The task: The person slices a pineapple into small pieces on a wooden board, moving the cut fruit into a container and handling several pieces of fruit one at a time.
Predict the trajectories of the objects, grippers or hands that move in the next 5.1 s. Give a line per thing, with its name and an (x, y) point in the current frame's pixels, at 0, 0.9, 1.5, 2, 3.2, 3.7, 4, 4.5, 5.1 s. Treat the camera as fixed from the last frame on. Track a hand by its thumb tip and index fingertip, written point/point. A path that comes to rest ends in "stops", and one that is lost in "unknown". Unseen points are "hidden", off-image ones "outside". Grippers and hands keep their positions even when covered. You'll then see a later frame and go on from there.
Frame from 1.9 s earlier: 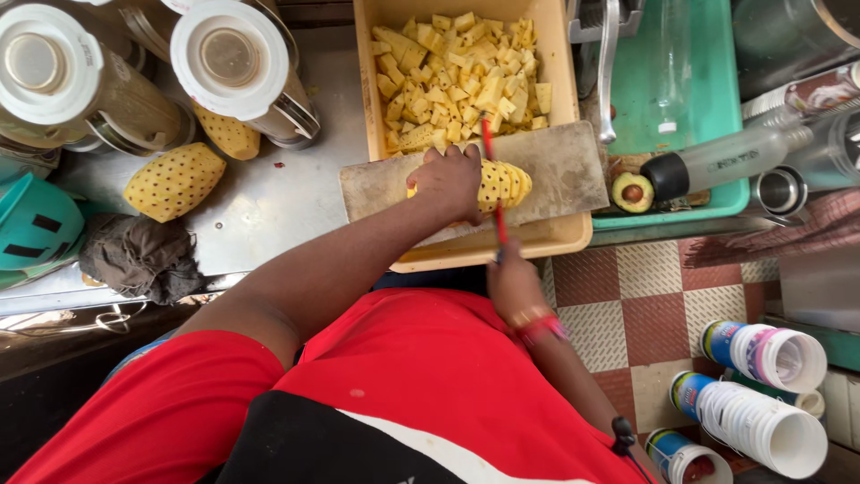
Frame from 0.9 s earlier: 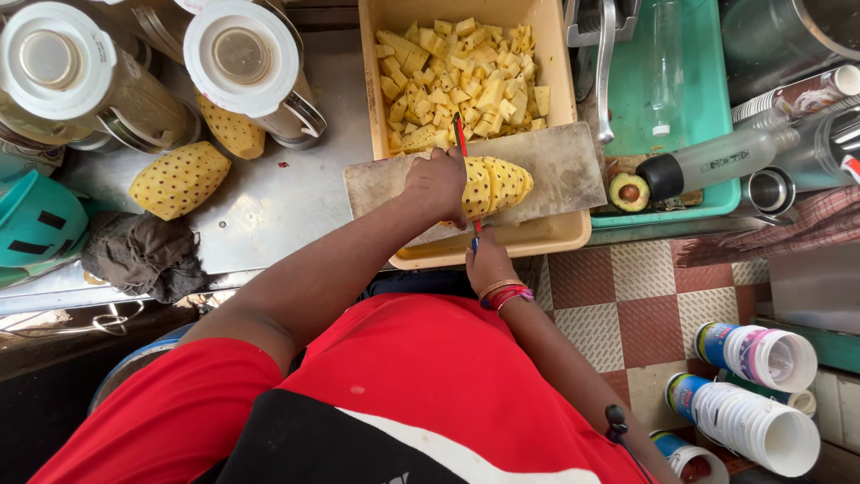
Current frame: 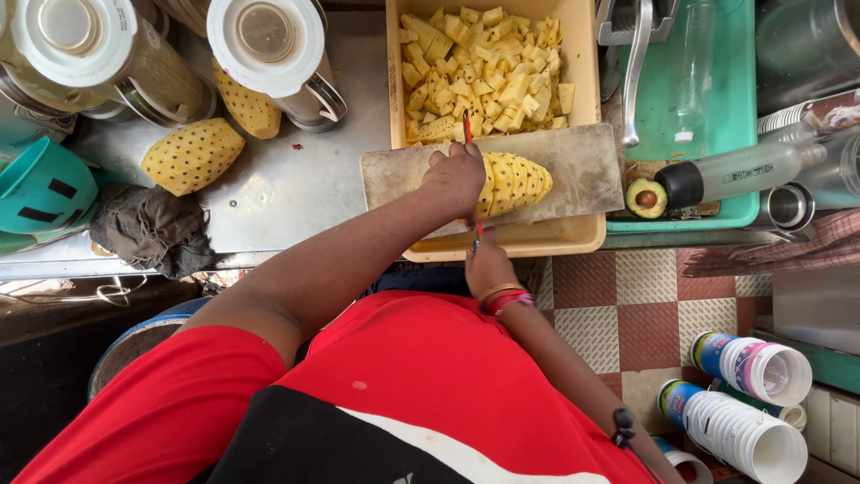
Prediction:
red knife with blue handle: (474, 186) (523, 214) (545, 213) (532, 191) (551, 195) (616, 186) (586, 167) (501, 138) (488, 137)
peeled pineapple half, tapered end: (513, 183) (499, 180) (499, 180) (481, 187) (486, 198) (486, 198) (486, 198) (487, 176) (488, 173)
peeled pineapple half, round cut face: (450, 188) (405, 180) (373, 186) stops
left hand: (468, 231)/(463, 158) (400, 230)/(388, 150) (442, 209)/(457, 190) (439, 146)/(467, 169) (407, 224)/(407, 210) (342, 230)/(350, 212) (441, 222)/(427, 189) (493, 205)/(470, 133) (483, 206)/(475, 149)
right hand: (470, 250)/(485, 243) (520, 287)/(530, 279) (540, 266)/(542, 264) (532, 259)/(537, 247) (565, 267)/(574, 254) (608, 263)/(614, 253) (581, 248)/(590, 245) (517, 224)/(529, 205) (499, 212)/(517, 198)

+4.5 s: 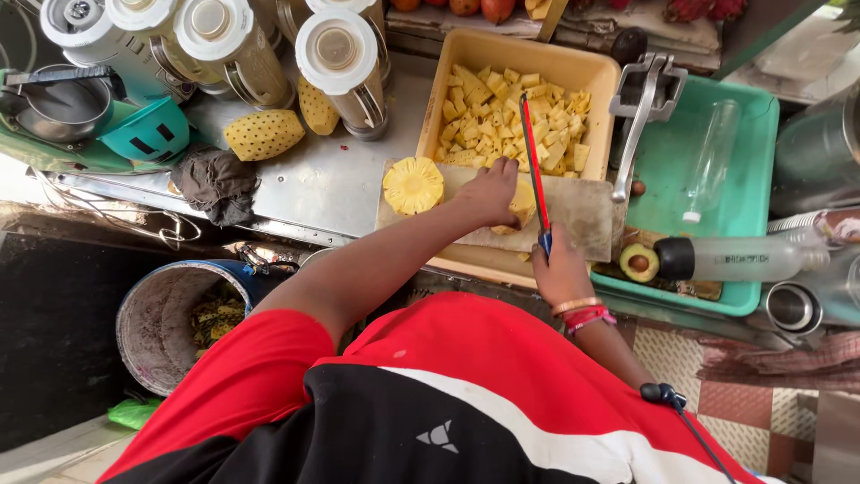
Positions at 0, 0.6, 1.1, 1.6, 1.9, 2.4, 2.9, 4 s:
red knife with blue handle: (535, 172) (525, 174) (526, 168) (524, 192) (515, 187) (518, 219) (521, 195) (593, 273)
left hand: (518, 230)/(510, 167) (509, 233)/(512, 184) (511, 224)/(513, 180) (504, 223)/(505, 177) (505, 218)/(507, 176) (514, 235)/(519, 162) (503, 219)/(499, 193) (507, 186)/(519, 176)
right hand: (536, 247)/(549, 233) (522, 239)/(540, 230) (524, 231)/(542, 223) (527, 257)/(545, 247) (512, 247)/(529, 238) (515, 268)/(532, 257) (523, 257)/(539, 249) (556, 330)/(560, 334)

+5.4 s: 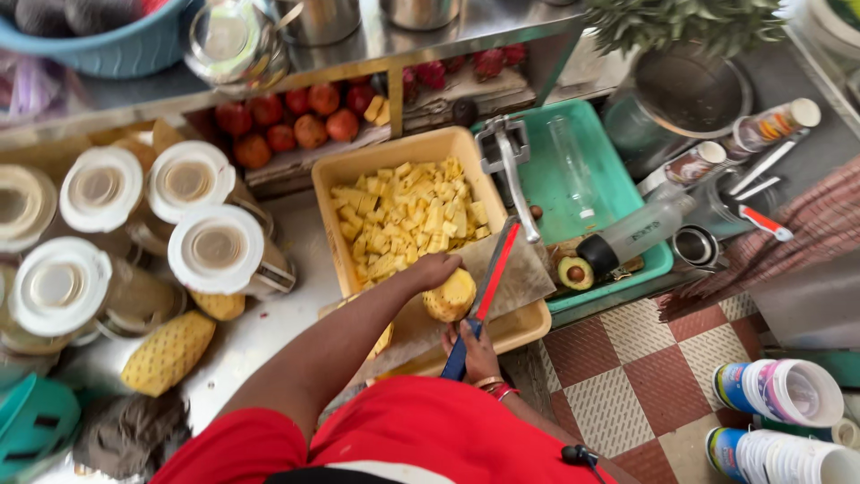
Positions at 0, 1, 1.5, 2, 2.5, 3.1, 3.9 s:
red knife with blue handle: (489, 288) (414, 236) outside outside (467, 200) (426, 270) (449, 299)
peeled pineapple half, tapered end: (450, 294) (422, 292) (421, 280) (422, 281) (426, 284) (432, 290) (437, 280)
left hand: (457, 262)/(461, 271) (388, 285)/(395, 279) (442, 304)/(396, 264) (438, 304)/(398, 269) (447, 305)/(403, 259) (443, 317)/(409, 275) (438, 308)/(412, 271)
right hand: (467, 323)/(465, 319) (441, 278)/(427, 262) (496, 16)/outside outside (491, 259)/(485, 239) (464, 328)/(468, 309) (478, 347)/(482, 324)

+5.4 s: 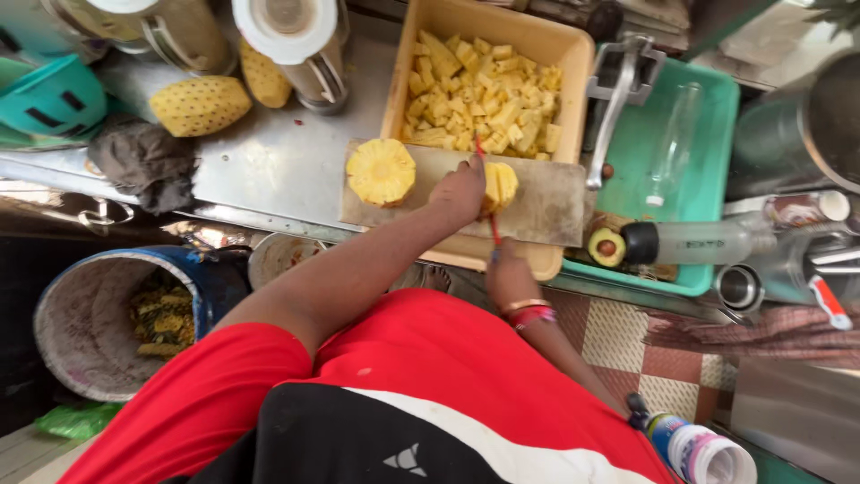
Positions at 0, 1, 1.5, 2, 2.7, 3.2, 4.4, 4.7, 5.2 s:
red knife with blue handle: (488, 196) (465, 173) (514, 292) (526, 194) (520, 187) (520, 210) (537, 187) (549, 190) (505, 182)
peeled pineapple half, tapered end: (496, 186) (488, 182) (480, 187) (474, 177) (478, 135) hidden hidden hidden hidden
peeled pineapple half, round cut face: (380, 172) (380, 172) (380, 172) (380, 172) (380, 172) (380, 172) (479, 169) (485, 177) (477, 184)
left hand: (471, 188)/(469, 165) (458, 185)/(456, 171) (479, 227)/(451, 162) (486, 220)/(503, 198) (507, 123)/(496, 94) (411, 111)/(374, 56) (483, 191)/(468, 129) (482, 206)/(476, 139) (468, 225)/(456, 158)
right hand: (492, 258)/(506, 238) (466, 243)/(480, 226) (534, 352)/(541, 335) (523, 247)/(527, 246) (517, 242)/(524, 242) (555, 257)/(560, 243) (529, 240)/(538, 228) (543, 252)/(547, 233) (508, 255)/(520, 235)

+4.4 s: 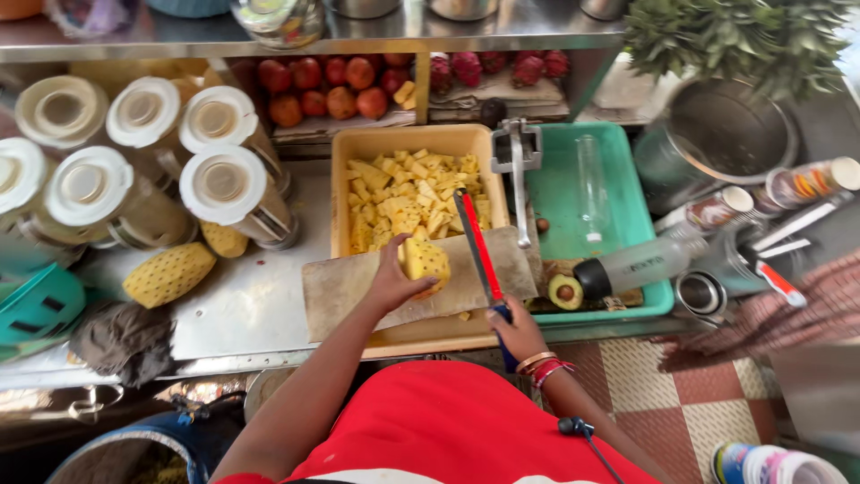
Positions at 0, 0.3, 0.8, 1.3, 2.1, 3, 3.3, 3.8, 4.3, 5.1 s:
red knife with blue handle: (482, 263) (491, 265) (450, 270) (455, 293) (448, 265) (425, 266) (432, 288) (421, 267) (413, 271) (455, 287)
left hand: (435, 282)/(407, 234) (438, 295)/(415, 241) (429, 316)/(402, 261) (427, 311)/(404, 257) (421, 307)/(405, 261) (414, 281)/(401, 259) (414, 291)/(402, 259) (415, 282)/(401, 260) (412, 269)/(402, 265) (432, 314)/(406, 251)
right hand: (491, 312)/(496, 299) (503, 321)/(502, 302) (472, 333)/(478, 312) (474, 353)/(485, 332) (463, 334)/(473, 322) (442, 332)/(452, 314) (453, 348)/(461, 326) (439, 334)/(451, 314) (431, 338)/(441, 315) (466, 343)/(475, 330)

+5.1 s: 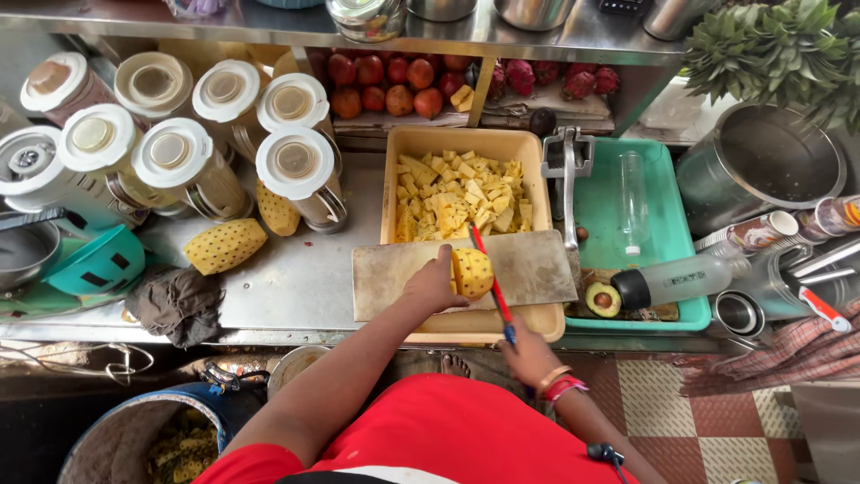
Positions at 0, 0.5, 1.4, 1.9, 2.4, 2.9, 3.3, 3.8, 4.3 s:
red knife with blue handle: (492, 282) (463, 290) (482, 261) (479, 270) (480, 282) (474, 269) (461, 275) (459, 265) (456, 272)
peeled pineapple half, round cut face: (469, 273) (420, 285) (479, 268) (480, 271) (480, 267) stops
left hand: (467, 307)/(445, 245) (414, 318)/(403, 259) (480, 307)/(456, 251) (476, 304)/(456, 252) (479, 306)/(456, 243) (467, 303)/(446, 260) (465, 305)/(446, 261) (453, 276)/(443, 261) (448, 274)/(442, 260)
right hand: (499, 339)/(509, 327) (481, 347)/(484, 334) (500, 322)/(510, 308) (495, 330)/(505, 313) (492, 340)/(504, 325) (494, 335)/(505, 317) (478, 336)/(489, 319) (482, 328)/(491, 313) (475, 342)/(486, 316)

